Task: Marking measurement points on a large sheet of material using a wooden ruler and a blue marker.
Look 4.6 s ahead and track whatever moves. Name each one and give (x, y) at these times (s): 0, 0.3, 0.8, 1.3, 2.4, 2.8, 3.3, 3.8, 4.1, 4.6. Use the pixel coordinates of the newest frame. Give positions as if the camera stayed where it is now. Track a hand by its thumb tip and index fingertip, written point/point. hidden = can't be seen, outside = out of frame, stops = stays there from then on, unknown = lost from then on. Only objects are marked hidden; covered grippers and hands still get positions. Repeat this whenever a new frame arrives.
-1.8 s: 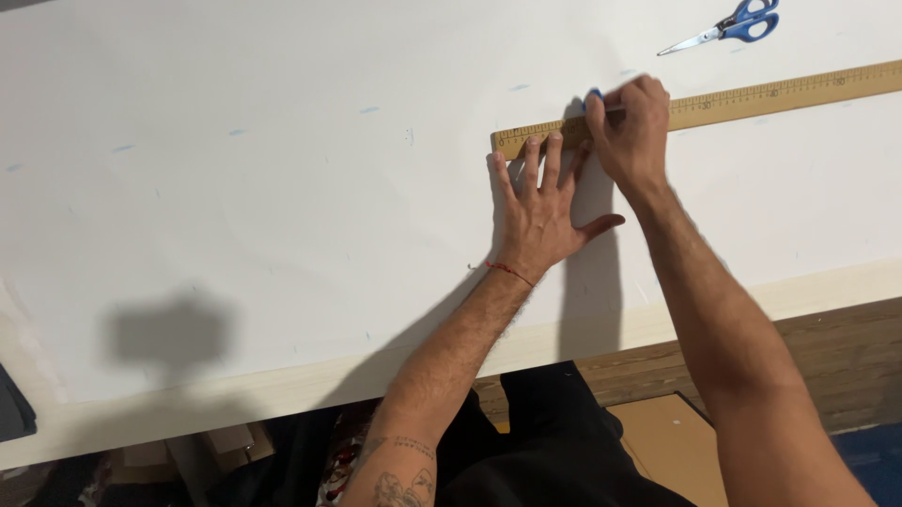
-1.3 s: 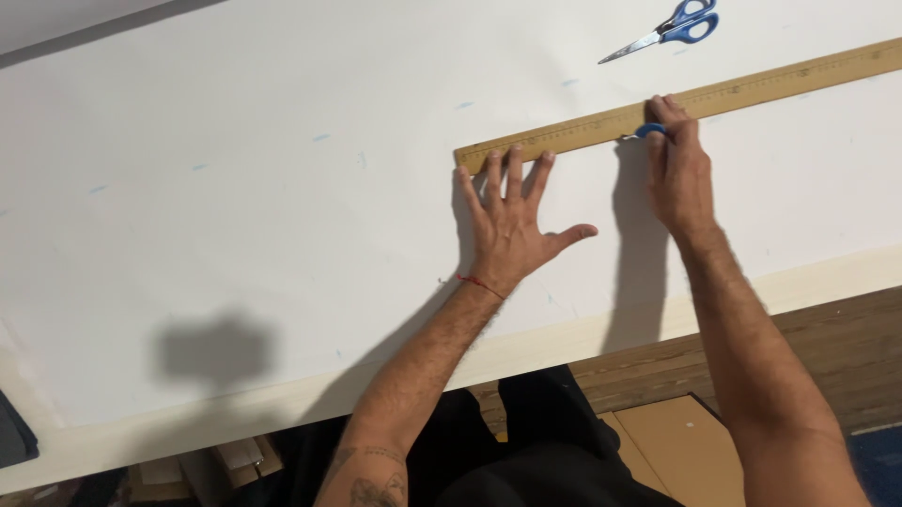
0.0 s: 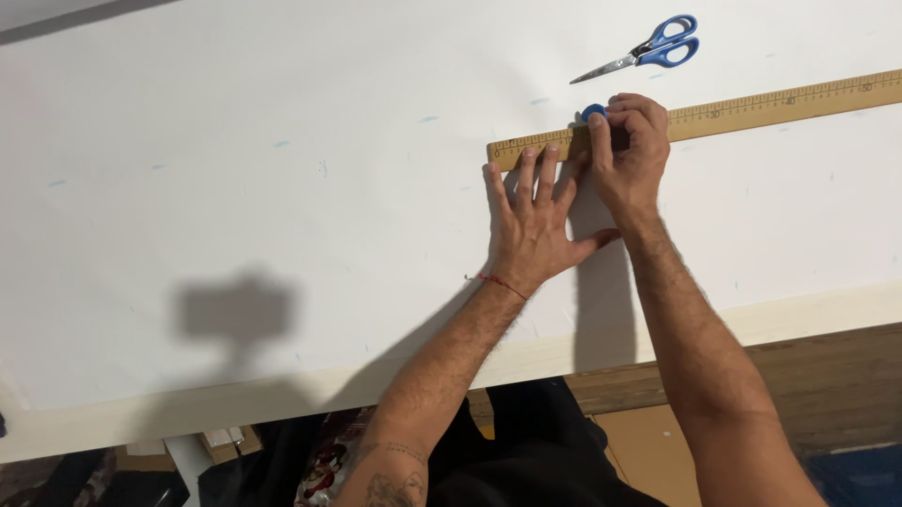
long wooden ruler: (705, 120) (698, 120) (701, 126) (716, 116) (822, 99) (870, 86) (815, 92) (813, 95) (820, 93) (886, 85)
blue marking chalk: (593, 113) (588, 115) (592, 104) (591, 119) (834, 132) (748, 94) (683, 95) (690, 77) (686, 77) (867, 105)
left hand: (621, 238)/(575, 177) (616, 232)/(578, 166) (614, 231)/(581, 156) (614, 231)/(582, 159) (732, 215)/(701, 131) (718, 210)/(697, 131) (703, 207)/(668, 140) (711, 209)/(678, 129) (714, 207)/(681, 128) (780, 212)/(742, 122)
right hand: (592, 112)/(602, 122) (587, 116)/(597, 126) (592, 105)/(600, 120) (604, 121)/(610, 130) (846, 132)/(836, 96) (743, 103)/(750, 96) (683, 95)/(691, 103) (693, 81)/(714, 53) (690, 82)/(700, 89) (876, 107)/(882, 84)

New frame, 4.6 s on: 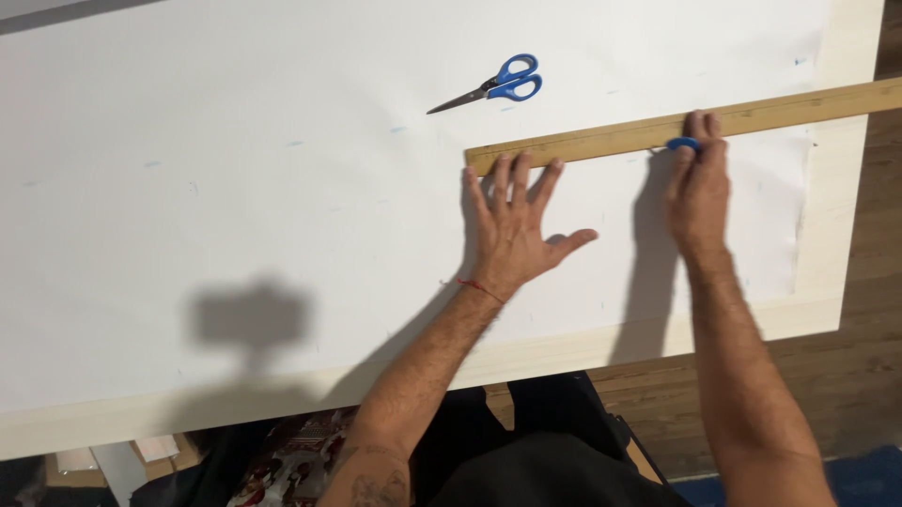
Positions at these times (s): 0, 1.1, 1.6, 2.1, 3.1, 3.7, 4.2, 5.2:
long wooden ruler: (684, 128) (781, 108) (745, 109) (732, 112) (753, 109) (805, 104) (832, 97) (825, 94)
blue marking chalk: (684, 144) (679, 107) (633, 108) (615, 113) (685, 103) (829, 116) (833, 111) (721, 92)
left hand: (600, 242)/(562, 157) (651, 218)/(626, 146) (635, 213)/(612, 151) (622, 214)/(602, 166) (624, 210)/(617, 144) (724, 197)/(717, 129) (720, 196)/(720, 128) (710, 203)/(688, 152)
right hand: (688, 147)/(695, 125) (679, 115)/(686, 118) (634, 112)/(637, 124) (614, 116)/(624, 126) (687, 108)/(690, 107) (838, 117)/(839, 98) (840, 115)/(841, 91) (723, 91)/(728, 103)

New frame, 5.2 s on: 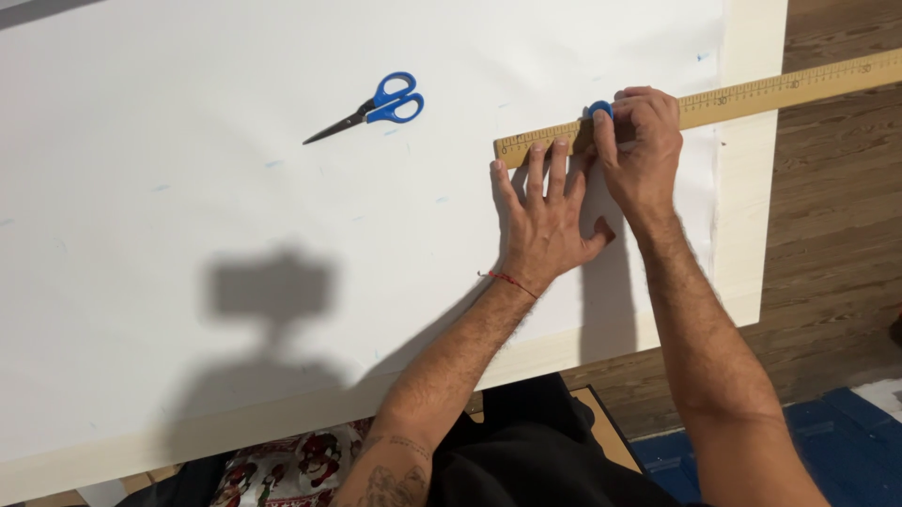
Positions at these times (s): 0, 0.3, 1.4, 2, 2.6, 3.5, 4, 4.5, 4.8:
long wooden ruler: (705, 108) (701, 108) (782, 94) (823, 81) (799, 87) (796, 87) (806, 90) (855, 154) (774, 387)
blue marking chalk: (600, 110) (596, 98) (775, 105) (791, 91) (706, 83) (698, 68) (692, 91) (717, 234) (730, 315)
left hand: (605, 221)/(578, 171) (607, 217)/(567, 189) (695, 198)/(686, 130) (703, 190)/(702, 124) (688, 200)/(654, 158) (694, 193)/(652, 180) (702, 198)/(684, 132) (669, 222)/(669, 156) (632, 235)/(594, 176)
right hand: (602, 110)/(609, 122) (598, 95)/(606, 108) (778, 111)/(777, 89) (799, 97)/(791, 81) (707, 82)/(714, 95) (699, 68)/(712, 87) (693, 89)/(708, 109) unknown

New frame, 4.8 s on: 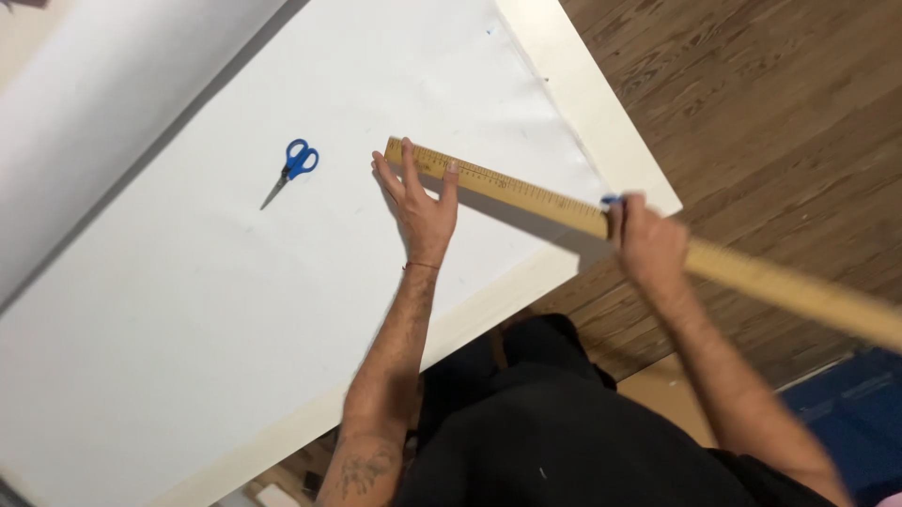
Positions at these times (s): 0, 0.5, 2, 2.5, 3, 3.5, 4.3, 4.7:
long wooden ruler: (651, 242) (592, 291) (612, 281) (608, 278) (608, 279) (604, 273) (603, 267) (598, 249)
blue marking chalk: (612, 200) (562, 237) (665, 309) (661, 310) (661, 315) (660, 314) (668, 310) (605, 219)
left hand: (458, 168)/(410, 140) (492, 129)/(442, 62) (523, 133)/(479, 39) stops
right hand: (606, 206)/(621, 208) (567, 241)/(571, 217) (667, 315)/(670, 318) (664, 317)/(668, 320) (664, 319)/(667, 322) (662, 318)/(664, 322) (668, 312)/(670, 316) (601, 225)/(604, 215)

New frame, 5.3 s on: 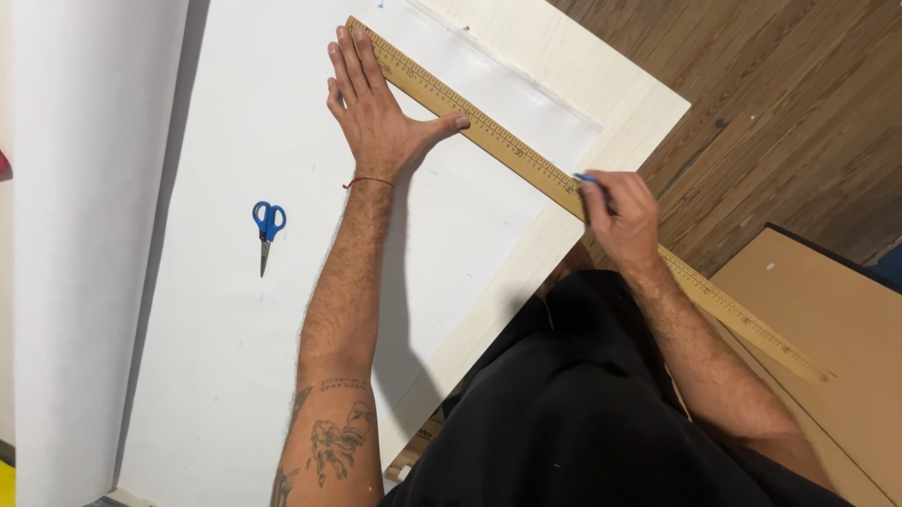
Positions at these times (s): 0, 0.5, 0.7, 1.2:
long wooden ruler: (589, 208) (602, 219) (604, 220) (652, 237)
blue marking chalk: (585, 179) (653, 218) (659, 220) (706, 226)
left hand: (474, 119)/(358, 34) (463, 119)/(345, 40) (457, 128)/(348, 58) (463, 159)/(382, 104)
right hand: (588, 187)/(590, 178) (657, 222)/(665, 216) (663, 223)/(671, 218) (708, 228)/(715, 225)

